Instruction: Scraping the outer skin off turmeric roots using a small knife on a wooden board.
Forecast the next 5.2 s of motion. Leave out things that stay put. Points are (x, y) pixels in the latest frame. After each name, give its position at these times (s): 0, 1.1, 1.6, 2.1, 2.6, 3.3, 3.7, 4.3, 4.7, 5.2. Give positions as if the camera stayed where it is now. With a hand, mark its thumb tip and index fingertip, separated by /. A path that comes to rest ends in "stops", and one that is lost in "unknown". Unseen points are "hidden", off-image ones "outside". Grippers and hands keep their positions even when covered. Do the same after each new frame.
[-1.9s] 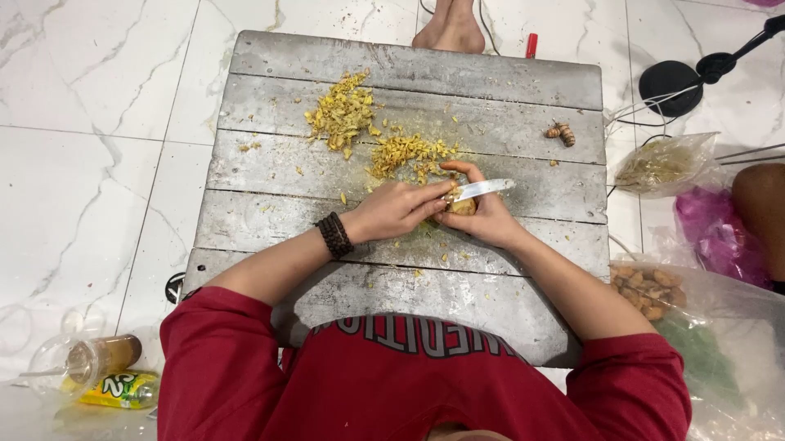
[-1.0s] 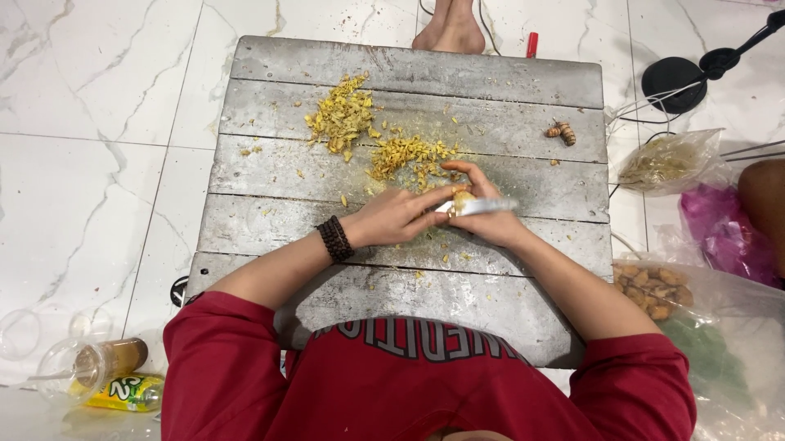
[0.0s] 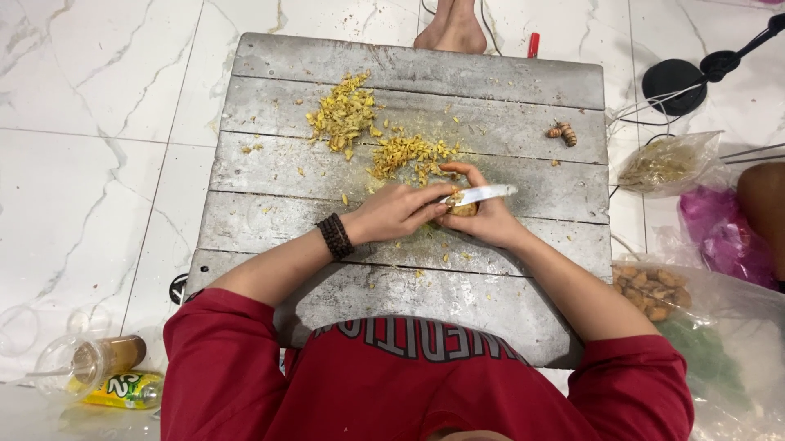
right hand: (442, 221)/(445, 164) (440, 225)/(438, 194) (438, 221)/(439, 177) (438, 217)/(444, 167) (435, 221)/(439, 172) (439, 222)/(443, 168) (438, 222)/(443, 169) (438, 224)/(443, 169) (436, 225)/(440, 172) (439, 219)/(444, 167)

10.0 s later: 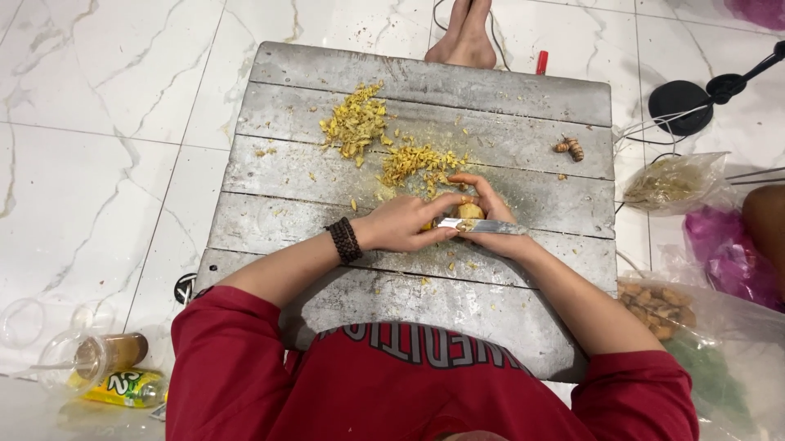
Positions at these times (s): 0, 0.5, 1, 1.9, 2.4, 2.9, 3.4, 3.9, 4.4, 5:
small steel knife: (476, 225) (475, 222) (483, 205) (478, 220) (479, 207) (480, 199) (474, 220) (478, 200) (471, 215) (469, 210)
left hand: (451, 226)/(467, 199) (450, 224)/(469, 196) (446, 216)/(463, 197) (452, 225)/(467, 199) (447, 213)/(463, 196) (449, 211)/(467, 194) (453, 223)/(467, 189) (446, 208)/(459, 190) stops
right hand: (448, 229)/(452, 171) (445, 228)/(452, 170) (445, 233)/(444, 194) (450, 227)/(457, 171) (439, 238)/(442, 188) (438, 229)/(446, 175) (449, 226)/(449, 175) (445, 226)/(444, 178) (443, 231)/(445, 179) (446, 227)/(450, 169)

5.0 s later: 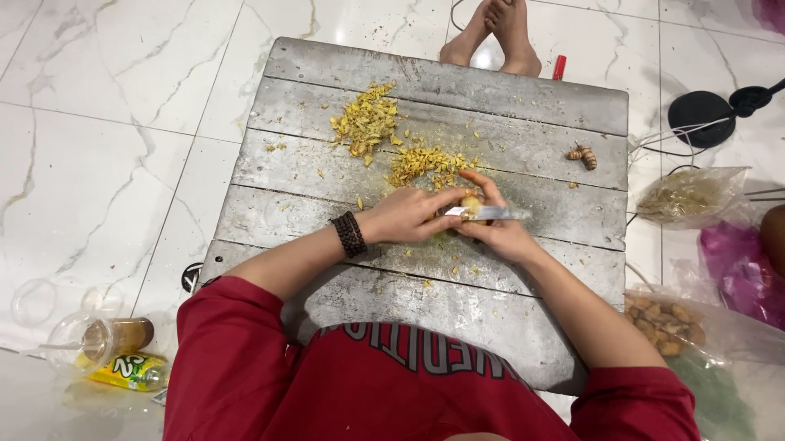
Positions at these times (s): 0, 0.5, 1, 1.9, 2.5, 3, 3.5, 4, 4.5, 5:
right hand: (456, 229)/(463, 171) (459, 230)/(465, 169) (454, 226)/(453, 197) (457, 244)/(451, 205) (456, 231)/(452, 188) stops

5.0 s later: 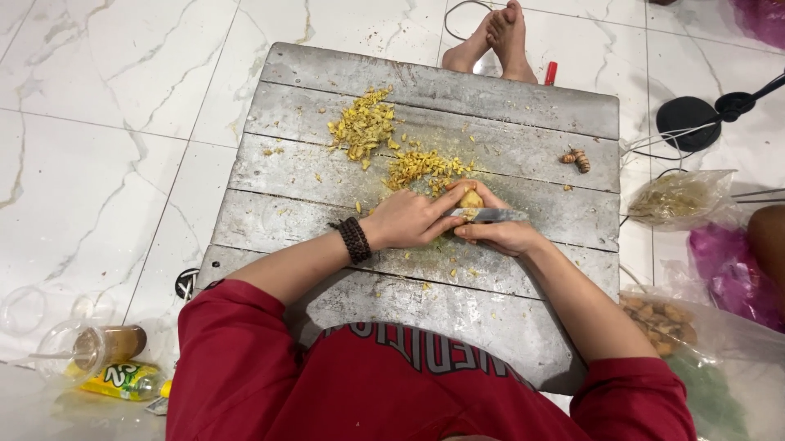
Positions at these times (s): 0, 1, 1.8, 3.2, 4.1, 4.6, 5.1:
small steel knife: (482, 214) (478, 195) (474, 214) (479, 197) (478, 203) (478, 215) (478, 216)
left hand: (454, 216)/(469, 182) (452, 209)/(468, 180) (452, 217)/(469, 185) (449, 209)/(463, 186) (449, 212)/(464, 186) (453, 218)/(465, 190) (454, 217)/(460, 199)
right hand: (452, 229)/(448, 195) (453, 229)/(451, 210) (447, 230)/(446, 199) stops

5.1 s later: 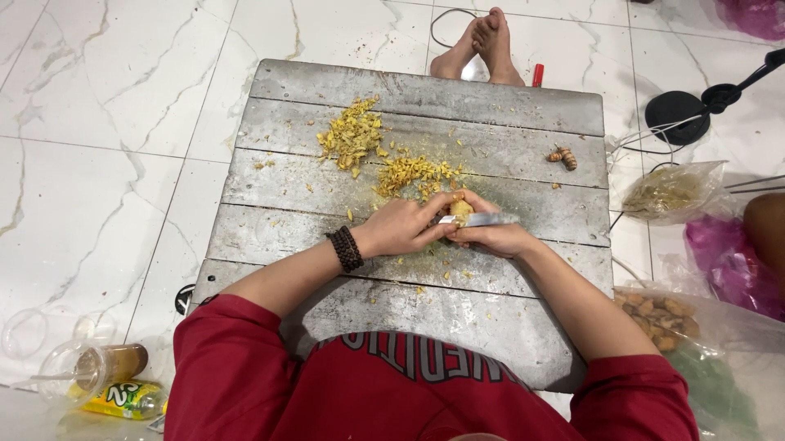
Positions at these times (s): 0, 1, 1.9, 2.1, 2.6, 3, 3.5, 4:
small steel knife: (473, 219) (472, 217) (472, 217) (472, 216) (471, 216) (470, 218) (470, 223) (471, 197)
left hand: (450, 221)/(455, 203) (450, 221)/(456, 201) (448, 221)/(458, 196) (448, 222)/(459, 189) (446, 220)/(462, 188) (447, 223)/(463, 192) (447, 227)/(464, 190) (439, 211)/(456, 185)

